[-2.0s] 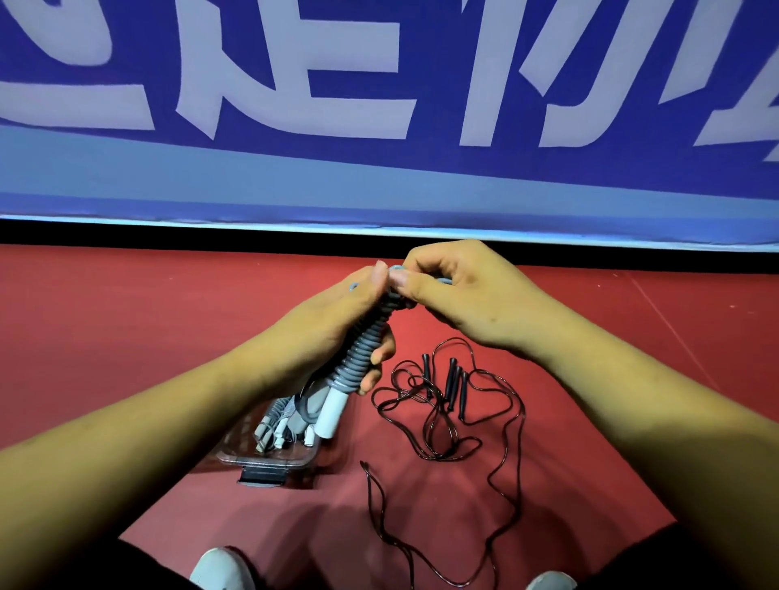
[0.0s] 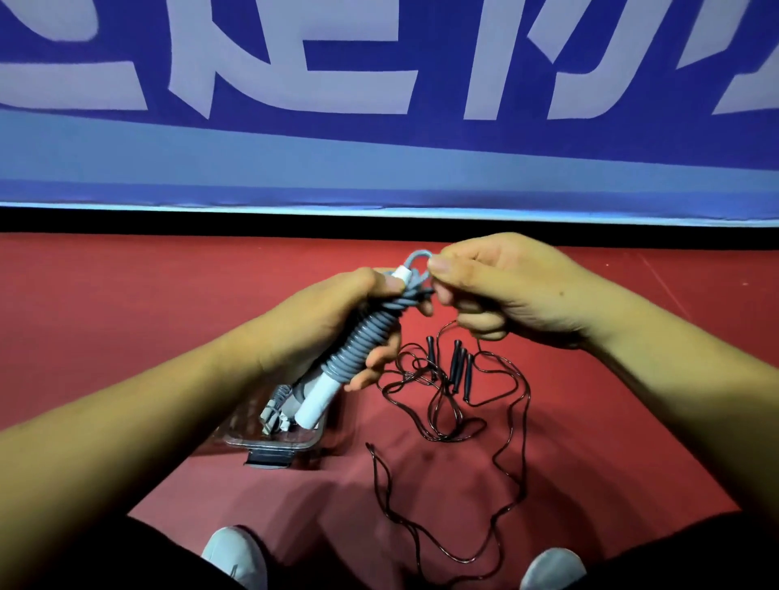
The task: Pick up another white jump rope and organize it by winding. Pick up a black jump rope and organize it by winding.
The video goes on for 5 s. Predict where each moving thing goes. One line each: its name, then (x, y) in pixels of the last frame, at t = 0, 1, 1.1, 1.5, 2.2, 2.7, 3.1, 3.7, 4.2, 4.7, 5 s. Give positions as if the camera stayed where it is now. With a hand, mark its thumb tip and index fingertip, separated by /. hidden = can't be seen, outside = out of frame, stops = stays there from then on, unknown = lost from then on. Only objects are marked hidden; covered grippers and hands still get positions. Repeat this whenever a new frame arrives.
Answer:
white-handled jump rope with gray cord: (360, 342) (363, 337) (371, 328) (377, 296) (359, 314) (361, 320) (363, 320) (371, 330) (354, 341) (331, 340) (293, 355)
left hand: (404, 284)/(434, 314) (377, 344)/(372, 307) (379, 350)/(385, 307) (428, 320)/(428, 248) (365, 219)/(401, 265) (372, 235)/(408, 248) (373, 234)/(394, 215) (394, 244)/(410, 239) (402, 269)/(390, 283) (356, 322)/(350, 307) (321, 354)/(309, 344)
right hand: (432, 270)/(443, 303) (385, 301)/(406, 334) (400, 282)/(418, 311) (414, 263)/(430, 291) (407, 242)/(396, 238) (409, 231)/(398, 216) (410, 233)/(401, 233) (410, 242)/(403, 243) (401, 249)/(405, 263) (439, 281)/(436, 293) (404, 330)/(402, 339)

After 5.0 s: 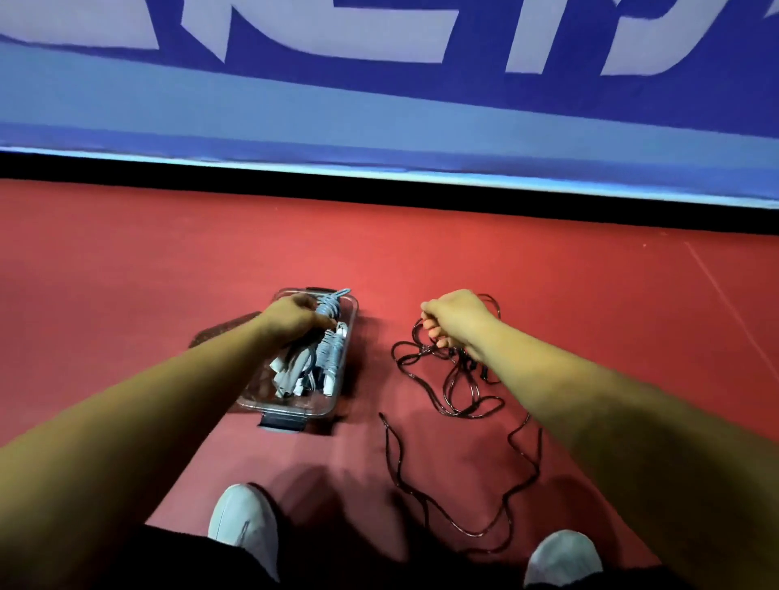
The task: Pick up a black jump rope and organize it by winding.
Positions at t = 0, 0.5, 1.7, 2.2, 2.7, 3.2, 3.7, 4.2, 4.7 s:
white-handled jump rope with gray cord: (309, 332) (309, 355) (290, 398) stops
black jump rope: (447, 371) (430, 354) (462, 298) (437, 361) (397, 367) (418, 360) (422, 373) (403, 373) (429, 363)
left hand: (337, 333)/(325, 322) (318, 351)/(315, 342) (386, 272)/(377, 289) (391, 277)/(396, 293) (348, 276)/(354, 294) (414, 273)/(403, 292) (372, 274)/(375, 207) (369, 197)/(363, 219) (466, 324)/(470, 323)
right hand: (425, 313)/(423, 322) (407, 393)/(415, 391) (494, 252)/(486, 257) (499, 287)/(464, 246) (456, 334)/(468, 345) (431, 277)/(444, 292) (433, 286)/(440, 309) (454, 312)/(465, 323) (455, 195)/(448, 210)

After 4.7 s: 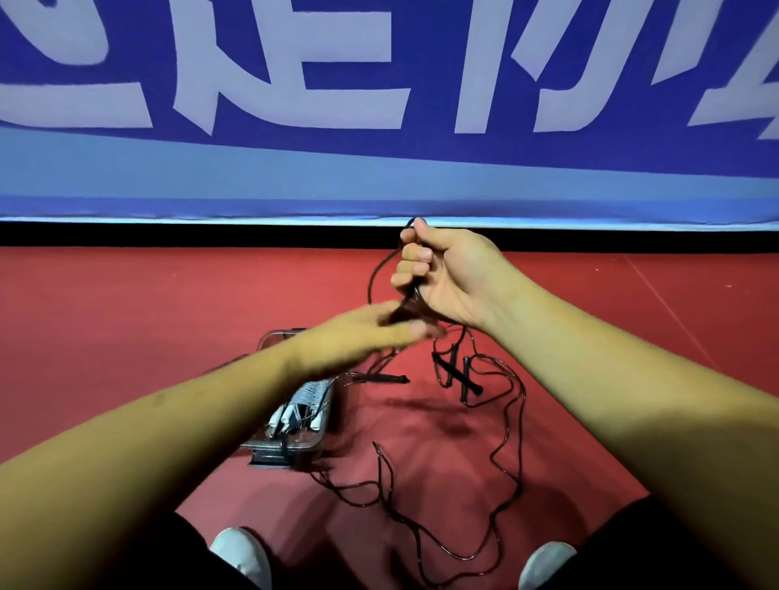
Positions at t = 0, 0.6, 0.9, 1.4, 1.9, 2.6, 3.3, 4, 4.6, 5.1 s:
black jump rope: (387, 353) (406, 372) (378, 392) (398, 374) (379, 382) (381, 383) (421, 333) (368, 338) (358, 332) (402, 322)
left hand: (428, 331)/(434, 332) (423, 380)/(402, 399) (420, 336)/(401, 342) (357, 316)/(360, 326) (382, 333)/(366, 324) (387, 325)/(389, 323) (379, 276)/(377, 296) (321, 223)/(349, 227) (324, 217)/(310, 225) (354, 278)/(350, 272)
right hand: (412, 226)/(406, 238) (484, 206)/(476, 214) (431, 266)/(428, 246) (428, 226)/(435, 252) (443, 281)/(432, 251) (383, 299)/(369, 313) (425, 234)/(422, 265) (362, 296)/(371, 321) (346, 318)/(355, 333) (427, 263)/(436, 277)

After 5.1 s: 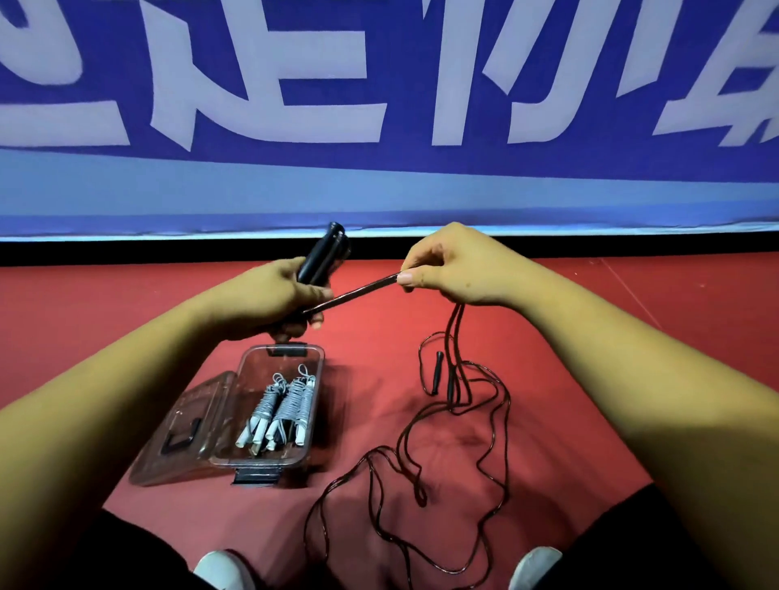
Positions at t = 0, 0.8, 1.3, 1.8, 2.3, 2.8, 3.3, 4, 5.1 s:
black jump rope: (377, 335) (391, 374) (346, 310) (355, 356) (409, 368) (354, 316) (379, 363) (365, 308) (381, 370)
left hand: (330, 292)/(325, 287) (337, 396)/(336, 381) (286, 266)/(281, 257) (285, 321)/(288, 310) (393, 390)/(353, 379) (326, 295)/(322, 277) (338, 351)/(351, 339) (371, 303)/(373, 260) (379, 395)/(352, 378)
right hand: (398, 276)/(408, 290) (404, 280)/(401, 280) (374, 300)/(365, 322) (343, 314)/(366, 328) (407, 272)/(417, 290) (364, 318)/(369, 345) (364, 326)/(363, 333) (374, 301)/(368, 314) (387, 264)/(394, 282)

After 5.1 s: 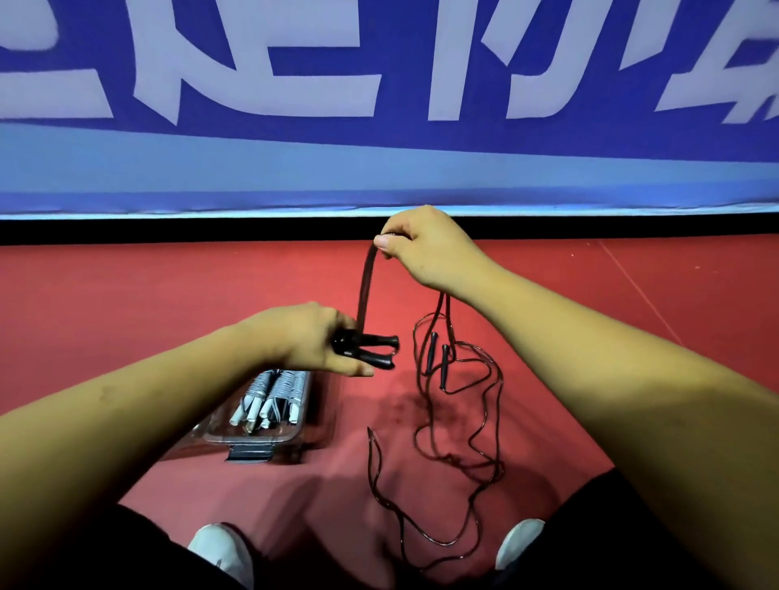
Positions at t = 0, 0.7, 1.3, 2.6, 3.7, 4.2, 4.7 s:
black jump rope: (371, 347) (346, 291) (348, 321) (332, 306) (340, 274) (328, 298) (366, 296)
left hand: (369, 372)/(342, 355) (331, 269)/(326, 246) (326, 321)/(336, 295) (312, 300)/(311, 274) (342, 273)/(337, 251) (318, 304)/(314, 280) (386, 313)/(362, 312)
right hand: (377, 238)/(385, 257) (363, 295)/(371, 311) (350, 279)/(358, 287) (348, 322)/(356, 326) (362, 283)/(355, 298) (347, 304)/(362, 319) (383, 262)/(391, 264)

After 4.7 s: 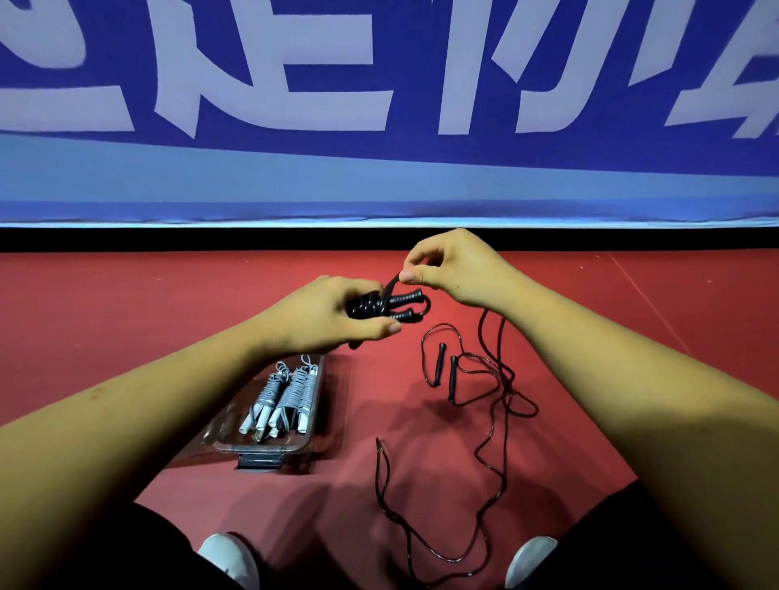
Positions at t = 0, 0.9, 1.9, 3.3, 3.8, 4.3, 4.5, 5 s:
black jump rope: (380, 309) (344, 310) (330, 266) (328, 275) (364, 334) (323, 268) (298, 265) (323, 304)
left hand: (400, 326)/(376, 325) (338, 322)/(339, 302) (351, 273)/(346, 255) (350, 286)/(344, 277) (360, 363)/(376, 349) (345, 286)/(347, 276) (319, 279)/(314, 274) (328, 323)/(331, 311)
right hand: (397, 275)/(404, 278) (357, 300)/(369, 314) (374, 306)/(372, 318) (371, 283)/(382, 302) (358, 321)/(373, 311) (373, 276)/(363, 290) (369, 291)/(363, 305) (371, 323)/(387, 330)

